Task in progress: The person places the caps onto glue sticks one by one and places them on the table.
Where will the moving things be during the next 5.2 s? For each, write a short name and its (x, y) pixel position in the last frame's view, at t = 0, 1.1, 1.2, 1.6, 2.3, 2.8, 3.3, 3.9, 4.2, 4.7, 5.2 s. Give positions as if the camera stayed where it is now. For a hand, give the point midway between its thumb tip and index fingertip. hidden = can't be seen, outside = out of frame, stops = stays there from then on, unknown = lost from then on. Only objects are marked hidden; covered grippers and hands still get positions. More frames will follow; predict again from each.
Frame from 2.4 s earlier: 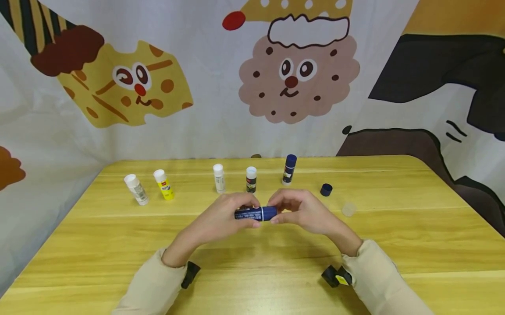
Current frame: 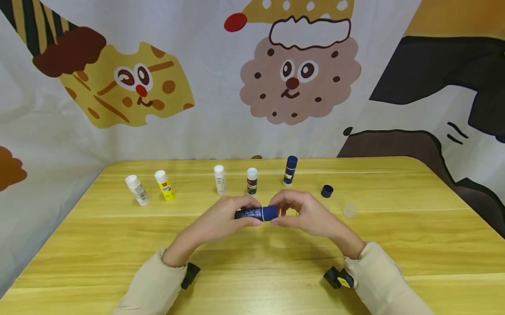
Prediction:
dark blue glue stick with blue cap: (257, 214) (263, 211) (264, 211) (268, 212) (278, 206) (287, 200) (292, 195) (297, 191) (299, 189) (300, 188) (303, 188)
left hand: (264, 217) (261, 216) (260, 215) (258, 212) (253, 208) (247, 207) (244, 207) (242, 206) (241, 205) (236, 205) (228, 206)
right hand: (272, 217) (275, 209) (276, 209) (277, 207) (284, 199) (290, 193) (295, 188) (300, 182) (301, 180) (303, 179) (306, 178)

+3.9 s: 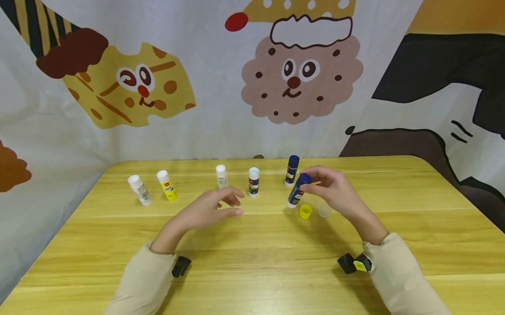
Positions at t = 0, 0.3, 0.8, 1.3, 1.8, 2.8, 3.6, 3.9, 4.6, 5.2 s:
dark blue glue stick with blue cap: (299, 191) (300, 189) (302, 188) (305, 188) (307, 185) (309, 179) (307, 174) stops
left hand: (244, 206) (242, 205) (237, 205) (229, 206) (220, 207) (210, 207) (204, 209) (202, 208) (198, 209) (195, 210)
right hand: (302, 181) (303, 180) (305, 178) (308, 177) (309, 175) (311, 169) (308, 163) (307, 161) stops

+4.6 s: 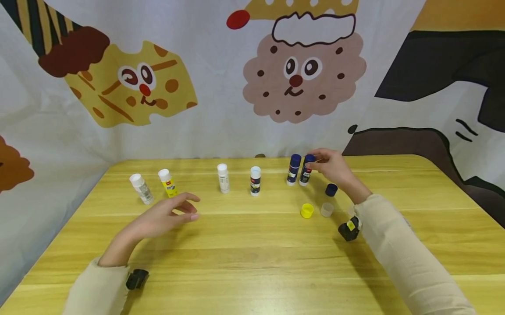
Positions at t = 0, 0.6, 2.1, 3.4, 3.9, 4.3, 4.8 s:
left hand: (199, 208) (196, 209) (180, 209) (141, 206) (131, 201) (129, 197) (137, 188)
right hand: (309, 159) (312, 158) (339, 179) (352, 194) (355, 200) (356, 204) (356, 208)

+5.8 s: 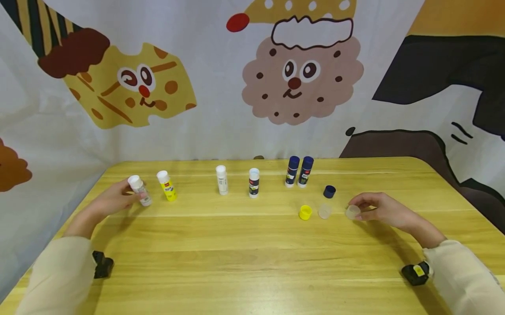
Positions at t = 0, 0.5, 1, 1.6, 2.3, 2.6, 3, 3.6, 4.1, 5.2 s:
white glue stick with grey label: (140, 191) (139, 191) (139, 192) (143, 194) (152, 195) (157, 195) (166, 196) (178, 195) (194, 195) (238, 201)
clear plastic cap: (353, 212) (352, 212) (353, 211) (354, 211) (357, 209) (357, 206) (353, 201) (342, 199) (331, 196) (300, 200)
left hand: (147, 191) (144, 193) (143, 191) (147, 192) (155, 196) (162, 196) (171, 196) (183, 196) (199, 197) (240, 203)
right hand: (354, 211) (354, 212) (354, 211) (356, 211) (358, 208) (357, 206) (351, 199) (342, 198) (329, 195) (297, 200)

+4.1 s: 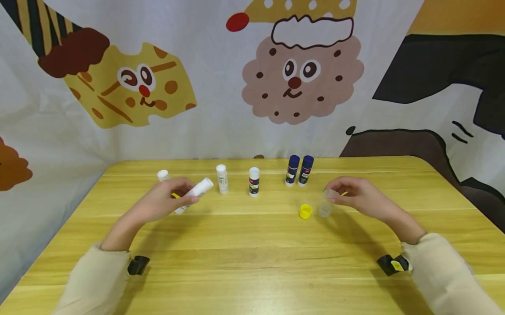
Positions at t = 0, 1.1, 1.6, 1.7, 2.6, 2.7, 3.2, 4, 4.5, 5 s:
white glue stick with grey label: (194, 195) (238, 200) (254, 203) (255, 204) (258, 207) stops
clear plastic cap: (331, 195) (300, 199) (286, 201) (285, 201) (283, 205) stops
left hand: (199, 196) (240, 203) (258, 206) (259, 206) (262, 210) stops
right hand: (329, 195) (297, 199) (284, 203) (282, 203) (280, 207) stops

